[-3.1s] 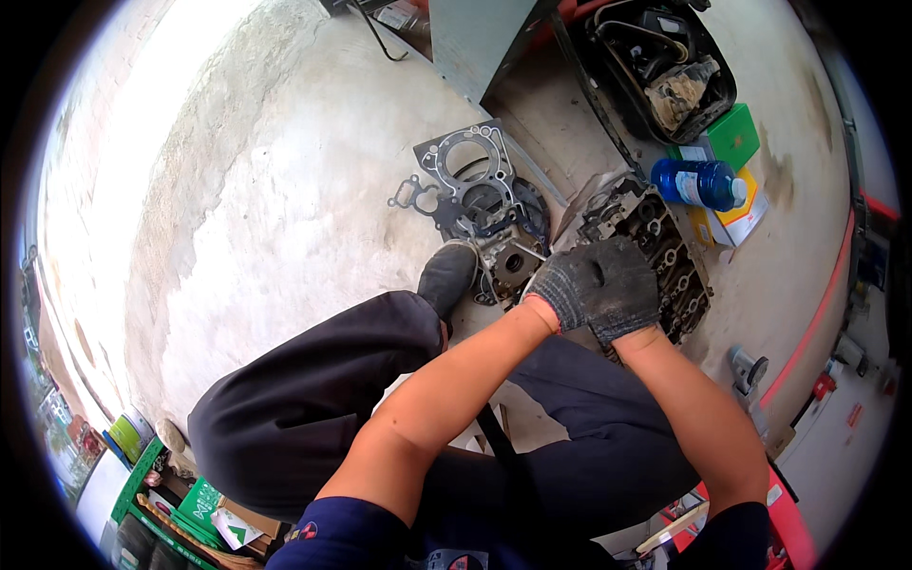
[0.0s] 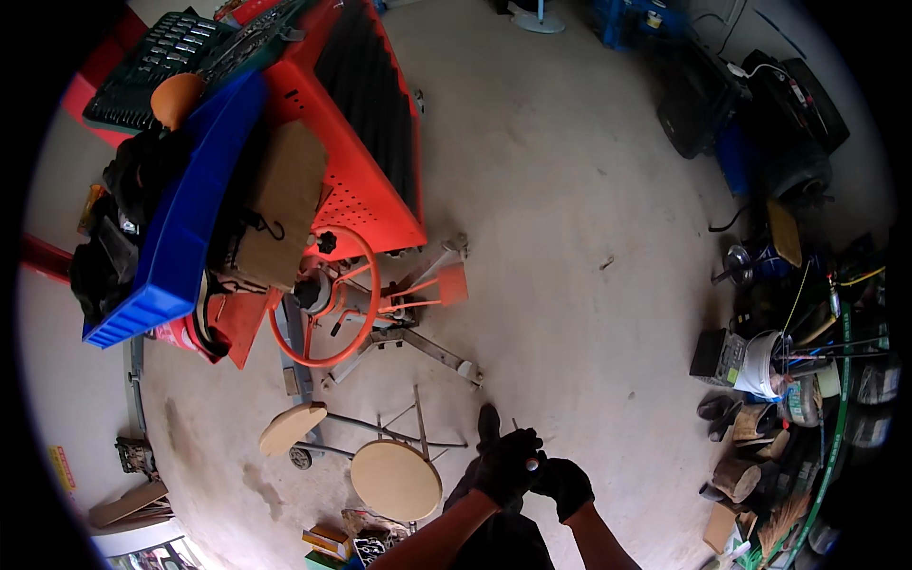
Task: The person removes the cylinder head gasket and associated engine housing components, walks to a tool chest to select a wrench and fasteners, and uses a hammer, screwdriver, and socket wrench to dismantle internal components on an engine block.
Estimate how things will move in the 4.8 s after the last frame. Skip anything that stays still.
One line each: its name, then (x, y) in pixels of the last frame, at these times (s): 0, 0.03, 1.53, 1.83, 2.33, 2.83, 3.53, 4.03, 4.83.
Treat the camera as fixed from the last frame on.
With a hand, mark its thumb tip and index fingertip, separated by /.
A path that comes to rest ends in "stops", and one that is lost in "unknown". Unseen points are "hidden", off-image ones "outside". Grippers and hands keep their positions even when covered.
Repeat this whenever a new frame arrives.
orange and black screwdriver: (529, 457) (528, 444) (521, 209) (510, 225) (496, 199) (564, 281) (649, 406) (593, 538) outside
yellow sledge hammer: hidden hidden (409, 115) (409, 115) (415, 120) (504, 86) (571, 190) (525, 395) outside
black tool chest drawer: (403, 135) (403, 135) (444, 162) (448, 169) (446, 170) (448, 170) hidden hidden hidden
left hand: (539, 457)/(537, 449) (538, 442)/(535, 432) (518, 204)/(519, 209) (517, 205)/(517, 209) (495, 198)/(495, 203) (487, 203)/(488, 208) (659, 396)/(657, 398) (726, 390)/(724, 388) outside
right hand: (550, 460)/(539, 463) (551, 446)/(539, 450) (468, 182)/(486, 192) (456, 155)/(461, 154) (441, 130)/(442, 125) (570, 95)/(572, 94) (589, 169)/(595, 171) (545, 345)/(546, 337) (443, 548)/(444, 542)

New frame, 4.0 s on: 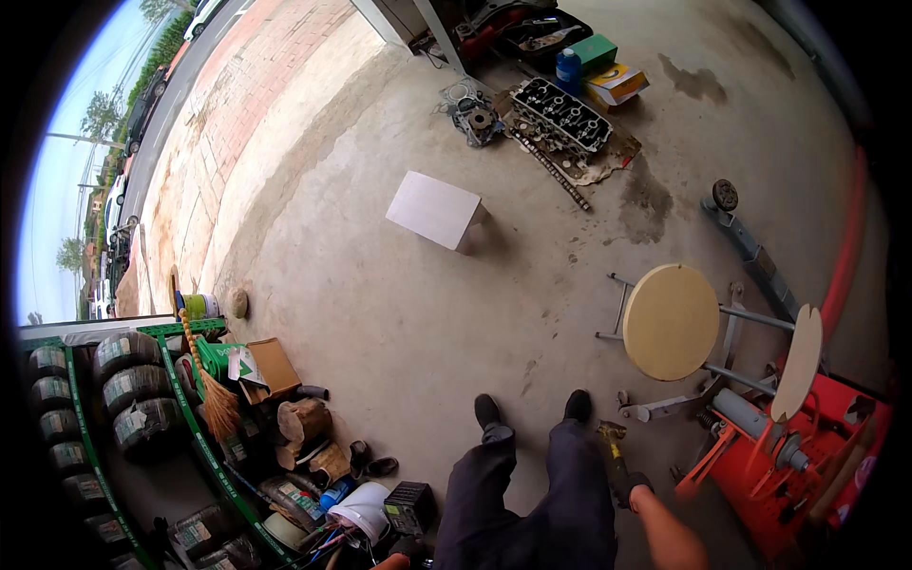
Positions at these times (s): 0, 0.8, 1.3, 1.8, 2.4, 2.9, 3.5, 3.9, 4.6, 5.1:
orange and black screwdriver: (442, 378) (360, 104) (475, 61) (467, 39) (475, 49) (477, 84) (490, 83) (494, 88) (490, 102) (488, 87)
yellow sledge hammer: (617, 455) (550, 147) (558, 187) (576, 184) (608, 178) (553, 34) (509, 64) (513, 68) (510, 79) (501, 94)
left hand: (432, 546)/(427, 538) (377, 109)/(375, 106) (483, 67)/(486, 63) (478, 50)/(480, 45) (481, 57)/(481, 56) (482, 87)/(484, 87) (493, 86)/(492, 87) (495, 94)/(495, 92) (489, 103)/(494, 102) (491, 96)/(490, 93)
right hand: (612, 481)/(615, 488) (557, 208)/(561, 216) (553, 234)/(547, 246) (556, 244)/(544, 249) (600, 180)/(615, 181) (516, 36)/(521, 32) (507, 68)/(505, 69) (518, 73)/(511, 74) (520, 81)/(513, 81) (519, 102)/(511, 101)

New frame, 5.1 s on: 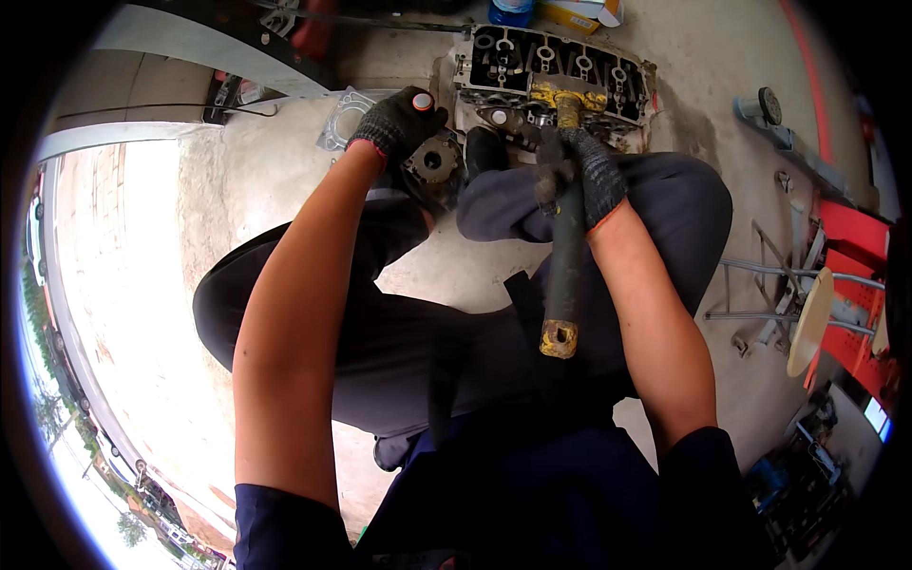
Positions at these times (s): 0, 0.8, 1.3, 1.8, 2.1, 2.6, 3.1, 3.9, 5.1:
orange and black screwdriver: (422, 103) (449, 114) hidden hidden hidden (465, 103) hidden hidden hidden
yellow sledge hammer: (569, 150) (570, 90) (497, 121) (503, 99) (490, 98) (585, 47) (477, 90) (473, 96) (473, 101)
left hand: (446, 119)/(431, 111) (456, 125)/(452, 117) (475, 128)/(466, 123) (480, 123)/(472, 120) (484, 121)/(479, 119) (470, 110)/(469, 104) (453, 108)/(451, 99) (448, 109)/(449, 96) (450, 120)/(446, 98)
right hand: (562, 124)/(544, 129) (552, 96)/(542, 102) (494, 152)/(502, 135) (495, 114)/(510, 109) (488, 112)/(496, 107) (524, 78)/(535, 65) (479, 108)/(493, 101) (489, 120)/(503, 110) (479, 124)/(498, 115)

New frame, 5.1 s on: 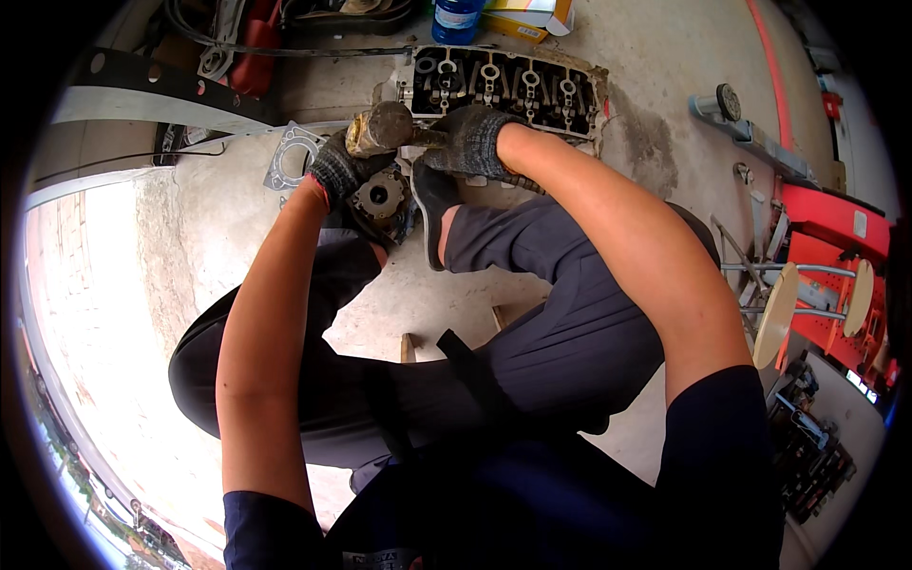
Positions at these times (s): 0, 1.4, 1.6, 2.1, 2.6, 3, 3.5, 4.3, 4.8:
orange and black screwdriver: hidden (397, 150) (399, 154) (384, 165) (369, 177) (388, 130) (443, 149) (431, 152) (437, 134)
yellow sledge hammer: (413, 135) (426, 108) (417, 122) (427, 130) (425, 136) (604, 73) (655, 123) (503, 148) (618, 81)
left hand: (392, 156)/(388, 131) (409, 147)/(406, 140) (414, 149)/(409, 141) (440, 163)/(433, 152) (444, 147)/(436, 129) (408, 127)/(401, 120) (441, 153)/(442, 148) (435, 147)/(431, 144) (438, 140)/(433, 133)
right hand: (420, 162)/(440, 146) (426, 141)/(444, 117) (427, 146)/(448, 126) (416, 167)/(428, 134) (420, 157)/(433, 133) (513, 113)/(520, 120) (586, 142)/(580, 141) (513, 164)/(517, 153) (562, 103)/(567, 123)

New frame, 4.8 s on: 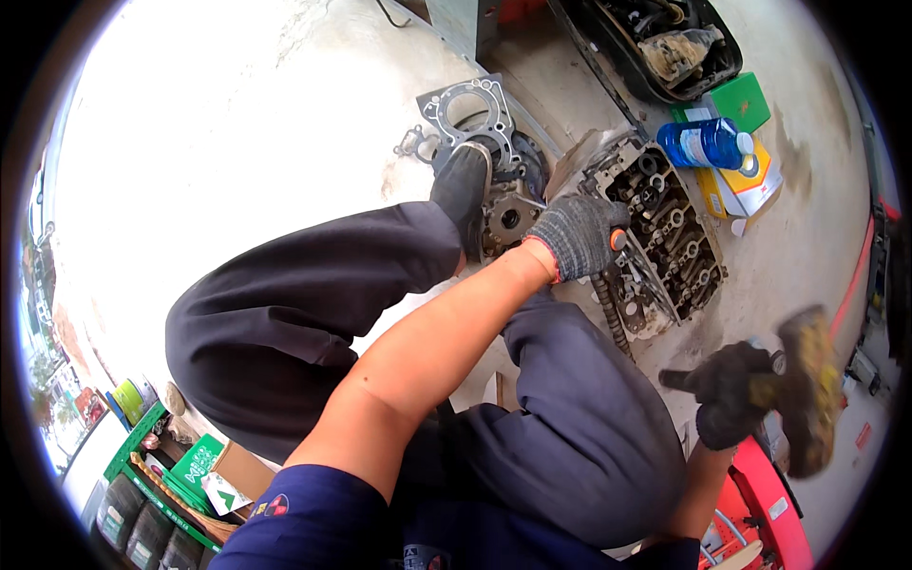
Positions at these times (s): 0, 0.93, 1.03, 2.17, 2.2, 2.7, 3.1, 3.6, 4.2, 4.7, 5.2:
orange and black screwdriver: (616, 239) (620, 231) (622, 245) (609, 256) (611, 257) (604, 244) (613, 230) (605, 244) (611, 250) (608, 246) (587, 275)
yellow sledge hammer: (770, 389) (695, 319) (699, 333) (786, 431) (779, 440) (714, 345) (715, 346) (835, 441) (751, 376) (691, 337) (678, 342)
left hand: (614, 247)/(612, 234) (625, 228)/(623, 217) (620, 243)/(618, 229) (605, 265)/(612, 251) (604, 263)/(610, 249) (604, 259)/(606, 246) (607, 253)/(610, 243) (603, 252)/(607, 237) (611, 255)/(613, 245) (607, 251)/(615, 230) (605, 248)/(598, 231)
right hand: (734, 361)/(720, 368) (657, 325)/(659, 342) (664, 346)/(660, 361) (717, 365)/(714, 365) (704, 364)/(701, 360) (684, 358)/(682, 364) (660, 367)/(668, 364) (808, 382)/(793, 391) (659, 350)/(655, 360) (682, 355)/(677, 360) (656, 330)/(661, 328)

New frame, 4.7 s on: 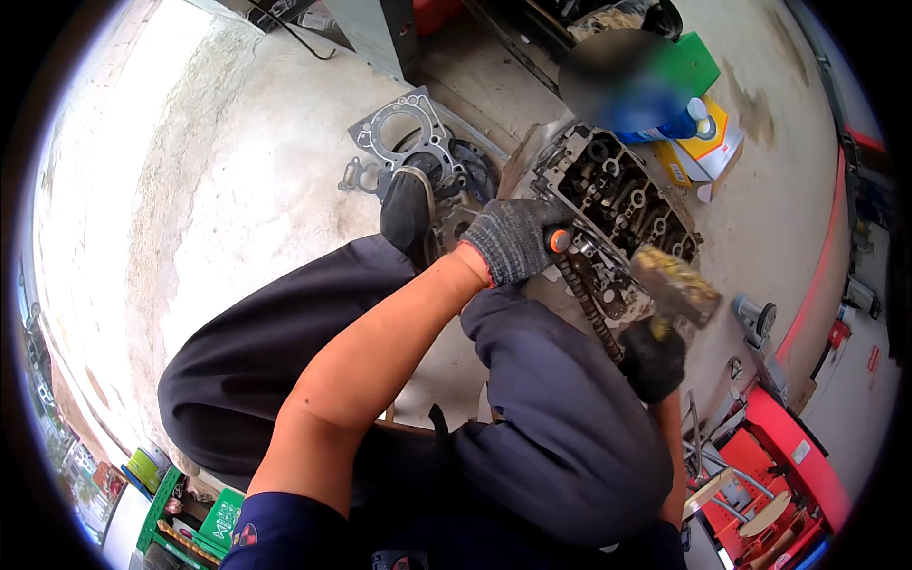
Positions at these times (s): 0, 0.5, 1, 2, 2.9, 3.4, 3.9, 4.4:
orange and black screwdriver: (557, 241) (540, 274) (520, 200) (495, 302) (524, 265) (520, 280) (477, 322) (471, 328)
yellow sledge hammer: (663, 316) (652, 321) (786, 404) hidden hidden hidden hidden hidden
grey metal oil pump housing: (459, 225) (459, 225) (459, 225) (459, 225) (445, 228) (482, 230) (495, 265) (493, 269)
left hand: (556, 246)/(563, 222) (553, 244)/(545, 227) (528, 207)/(527, 188) (503, 299)/(505, 278) (450, 180)/(444, 165) (484, 242)/(492, 220) (541, 333)/(545, 300) (535, 337)/(546, 305)
right hand: (656, 337)/(652, 341) (626, 314)/(633, 309) (742, 376)/(725, 361) (553, 333)/(554, 331) (553, 249)/(556, 239) (551, 264)/(552, 256) (546, 282)/(535, 278) (546, 286)/(532, 283)

